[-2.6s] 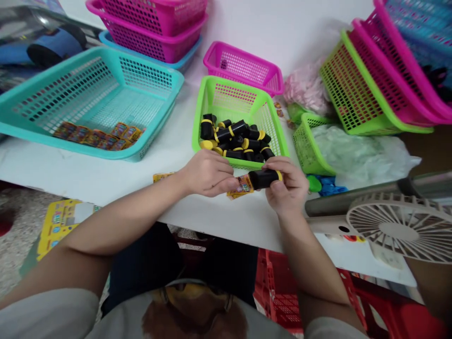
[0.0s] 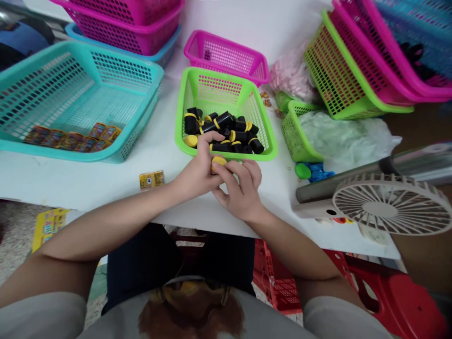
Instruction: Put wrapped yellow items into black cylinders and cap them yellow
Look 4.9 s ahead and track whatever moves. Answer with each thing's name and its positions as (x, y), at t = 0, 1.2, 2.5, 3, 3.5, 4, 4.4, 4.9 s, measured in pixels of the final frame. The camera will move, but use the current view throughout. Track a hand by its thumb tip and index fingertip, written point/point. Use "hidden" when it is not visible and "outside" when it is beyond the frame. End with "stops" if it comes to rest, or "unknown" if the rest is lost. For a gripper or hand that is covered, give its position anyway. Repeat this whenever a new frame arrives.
black cylinder with yellow cap: (218, 165) (79, 125) hidden hidden hidden hidden hidden hidden
yellow printed wrapper sleeve: (215, 169) (81, 128) hidden hidden hidden hidden hidden hidden
black cylinder with yellow cap: hidden hidden (254, 135) (277, 131) (278, 135) (262, 158) (259, 154) (249, 150)
yellow printed wrapper sleeve: hidden hidden hidden (159, 174) (242, 145) (238, 170) (235, 163) (230, 157)
left hand: (231, 174)/(223, 143) (93, 115)/(81, 114) (144, 195)/(162, 181) (156, 177)/(162, 169) (251, 150)/(232, 159) (238, 180)/(237, 159) (238, 171)/(232, 151) (238, 166)/(230, 153)
right hand: (215, 179)/(211, 165) (236, 152)/(233, 154) (245, 143)/(253, 121) (268, 136)/(279, 128) (276, 139)/(279, 124) (276, 155)/(261, 148) (273, 150)/(261, 150) (247, 159)/(252, 157)

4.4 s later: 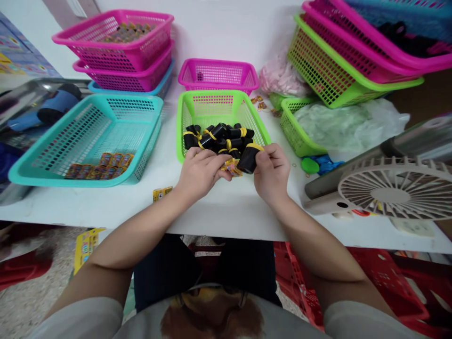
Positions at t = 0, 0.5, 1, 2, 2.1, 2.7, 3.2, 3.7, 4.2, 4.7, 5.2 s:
stack of yellow printed sleeves: (162, 194) (162, 194) (162, 194) (162, 194) (162, 194) (162, 194) (162, 194) (162, 194) (168, 206) (173, 217) (190, 201)
black cylinder with yellow cap: (249, 158) (240, 156) (237, 162) (218, 172) (217, 173) (218, 178) (169, 147) (89, 161) hidden hidden hidden
yellow printed wrapper sleeve: (232, 169) (228, 164) (226, 167) (214, 177) (214, 177) (214, 181) (164, 149) (89, 164) hidden hidden hidden
black cylinder with yellow cap: hidden hidden hidden hidden hidden hidden hidden hidden (237, 145) (243, 137) (247, 142)
left hand: (234, 177)/(229, 159) (236, 172)/(227, 161) (230, 170)/(227, 161) (231, 182)/(230, 170) (229, 180)/(228, 166) (230, 190)/(236, 171) (190, 154)/(177, 147) (106, 157)/(98, 156) (165, 188)/(170, 178) (166, 237)/(180, 219) (195, 185)/(198, 186)
right hand: (259, 154)/(253, 154) (238, 165)/(245, 162) (226, 168)/(241, 167) (215, 190)/(212, 173) (214, 188)/(210, 171) (215, 189)/(211, 181) (239, 159)/(240, 144) (244, 151)/(240, 159) (229, 151)/(231, 140) (233, 137)/(235, 129) (237, 138)/(238, 132)

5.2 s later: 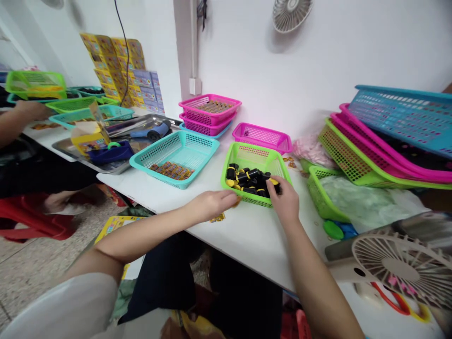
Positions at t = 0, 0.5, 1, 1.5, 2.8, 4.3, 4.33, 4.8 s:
black cylinder with yellow cap: (275, 186) (277, 184) (274, 187) (271, 187) (252, 181) (222, 175) (212, 170) hidden
yellow printed wrapper sleeve: (236, 202) (257, 188) (259, 190) (258, 191) (247, 184) (218, 177) (208, 172) hidden
left hand: (232, 201)/(232, 204) (256, 188)/(246, 195) (255, 189)/(249, 190) (255, 192)/(249, 191) (260, 191)/(254, 187) (225, 181)/(224, 173) (216, 175)/(215, 167) (174, 157)/(170, 153)
right hand: (269, 181)/(270, 177) (271, 180)/(280, 184) (285, 181)/(283, 180) (277, 183)/(276, 182) (245, 195)/(250, 179) (250, 195)/(257, 181) (252, 193)/(258, 180) (260, 189)/(258, 190)

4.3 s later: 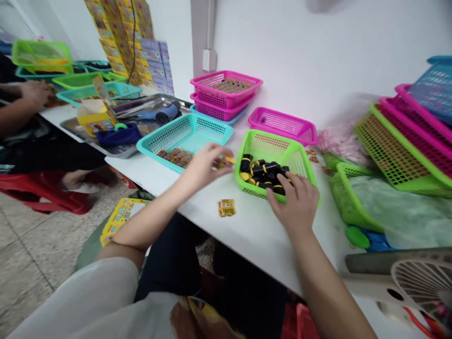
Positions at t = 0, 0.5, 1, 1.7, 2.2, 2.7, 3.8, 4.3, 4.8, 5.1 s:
stack of yellow printed sleeves: (227, 207) (227, 207) (227, 207) (226, 229) (233, 212) (230, 217) stops
black cylinder with yellow cap: hidden hidden hidden (300, 184) (300, 186) (299, 185) (299, 183) (302, 183) (291, 183) (289, 183)
yellow printed wrapper sleeve: hidden hidden hidden hidden hidden hidden (264, 178) (268, 187) (272, 188) (270, 191)
left hand: (231, 168)/(230, 158) (183, 143)/(179, 138) unknown
right hand: (269, 190)/(279, 176) (278, 186)/(275, 186) (274, 184)/(278, 183) (294, 181)/(292, 179) (293, 184)/(292, 181) (293, 184)/(291, 181) (293, 183)/(291, 181) (299, 188)/(313, 178) (294, 188)/(300, 177) (293, 189)/(297, 177)

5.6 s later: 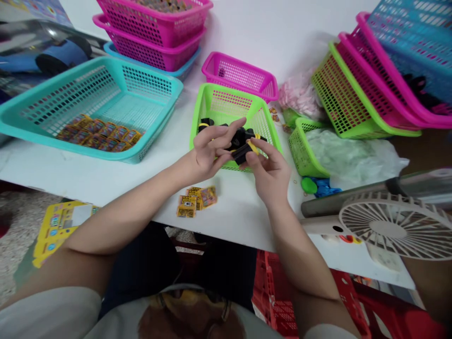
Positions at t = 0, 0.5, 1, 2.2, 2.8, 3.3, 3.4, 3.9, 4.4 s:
black cylinder with yellow cap: (244, 153) (255, 149) (269, 144) (259, 152) (252, 155) (244, 157) (242, 155) (231, 168) (227, 173)
yellow printed wrapper sleeve: (209, 196) (207, 207) (237, 188) (238, 159) (232, 158) (236, 161) (236, 161) (227, 173) (223, 177)
left hand: (234, 156)/(234, 135) (214, 200)/(221, 208) (240, 185)/(238, 192) (234, 158)/(232, 135) (247, 172)/(236, 135) (247, 173)/(231, 113) (248, 172)/(229, 110) (247, 193)/(255, 149) (244, 189)/(249, 142)
right hand: (249, 155)/(249, 141) (260, 151)/(260, 138) (276, 145)/(275, 133) (264, 157)/(269, 144) (250, 162)/(254, 154) (251, 164)/(248, 158) (248, 167)/(242, 157) (220, 184)/(230, 168) (220, 186)/(221, 181)

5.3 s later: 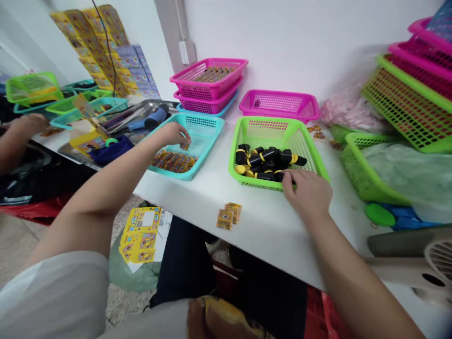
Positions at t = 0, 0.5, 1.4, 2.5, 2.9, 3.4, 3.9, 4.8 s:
black cylinder with yellow cap: (184, 141) (199, 154) hidden hidden hidden hidden hidden hidden
black cylinder with yellow cap: hidden hidden (285, 170) (307, 166) (291, 175) (292, 173) (295, 172) (293, 176)
yellow printed wrapper sleeve: hidden hidden hidden (281, 175) (270, 180) (273, 178) (270, 181) hidden
left hand: (201, 144)/(192, 140) (205, 156)/(205, 155) (225, 232)/(230, 214) (278, 176)/(280, 147) (265, 181)/(276, 162) (269, 180)/(275, 152) (264, 179)/(281, 159) unknown
right hand: (287, 173)/(284, 175) (289, 175)/(286, 178) (277, 176)/(277, 173) (305, 165)/(311, 160) (296, 179)/(306, 178) (299, 174)/(309, 182) (308, 170)/(314, 179) (304, 174)/(309, 181)

